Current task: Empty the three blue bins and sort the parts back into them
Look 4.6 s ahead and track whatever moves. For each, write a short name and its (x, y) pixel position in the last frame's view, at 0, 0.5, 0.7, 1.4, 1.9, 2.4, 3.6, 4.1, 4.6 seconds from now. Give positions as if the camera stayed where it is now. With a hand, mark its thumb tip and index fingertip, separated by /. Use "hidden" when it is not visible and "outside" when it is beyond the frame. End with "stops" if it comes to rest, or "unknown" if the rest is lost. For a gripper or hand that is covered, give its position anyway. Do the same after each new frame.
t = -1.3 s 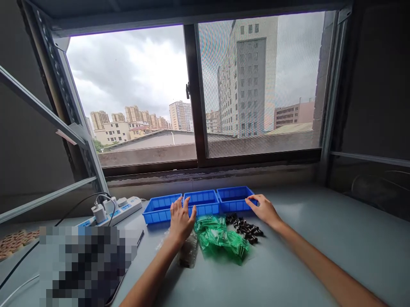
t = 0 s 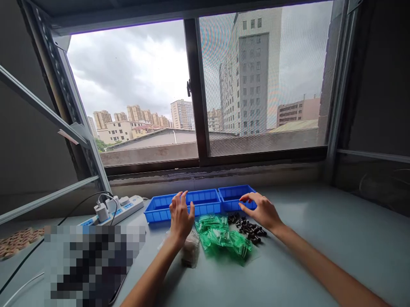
black screw: hidden hidden hidden (226, 219) (225, 216) (228, 222) (248, 194) (250, 191) (244, 193)
left hand: (189, 203)/(188, 193) (231, 227)/(234, 226) (232, 227)/(231, 228) (227, 220)/(224, 222) (221, 219)/(223, 216) (228, 224)/(227, 220) outside unknown
right hand: (240, 204)/(239, 203) (237, 217)/(234, 216) (237, 217)/(233, 217) (224, 214)/(223, 212) (226, 218)/(225, 212) (228, 223)/(228, 217) (245, 191)/(248, 196) (247, 189)/(248, 193) (243, 195)/(240, 193)

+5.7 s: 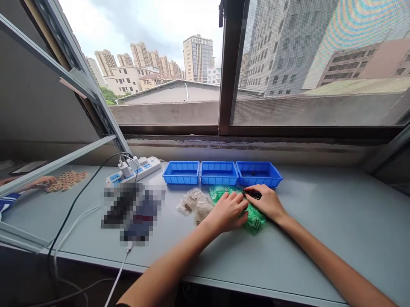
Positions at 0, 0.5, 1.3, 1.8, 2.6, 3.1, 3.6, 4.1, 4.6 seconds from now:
black screw: hidden (245, 188) (245, 189) (243, 190) (261, 177) (261, 169) (248, 171) stops
left hand: (247, 212)/(243, 209) (240, 193)/(242, 187) (242, 191)/(245, 189) (242, 193)/(242, 192) (253, 203)/(249, 205) (247, 201)/(247, 203) (247, 198)/(245, 199) (245, 198)/(243, 204) (240, 194)/(242, 190)
right hand: (247, 194)/(243, 192) (246, 190)/(245, 182) (247, 190)/(240, 187) (242, 193)/(240, 190) (260, 177)/(258, 178) (264, 173)/(260, 170) (249, 191)/(246, 189) (245, 195)/(243, 195) (249, 189)/(245, 188)

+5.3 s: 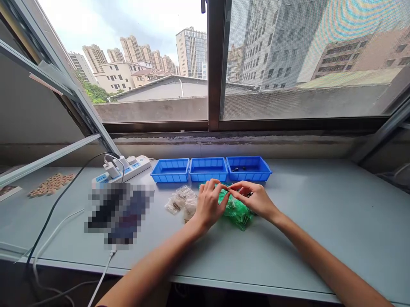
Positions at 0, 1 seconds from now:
black screw: (228, 188) (233, 179)
right hand: (230, 191)/(227, 191) (234, 181)/(232, 180)

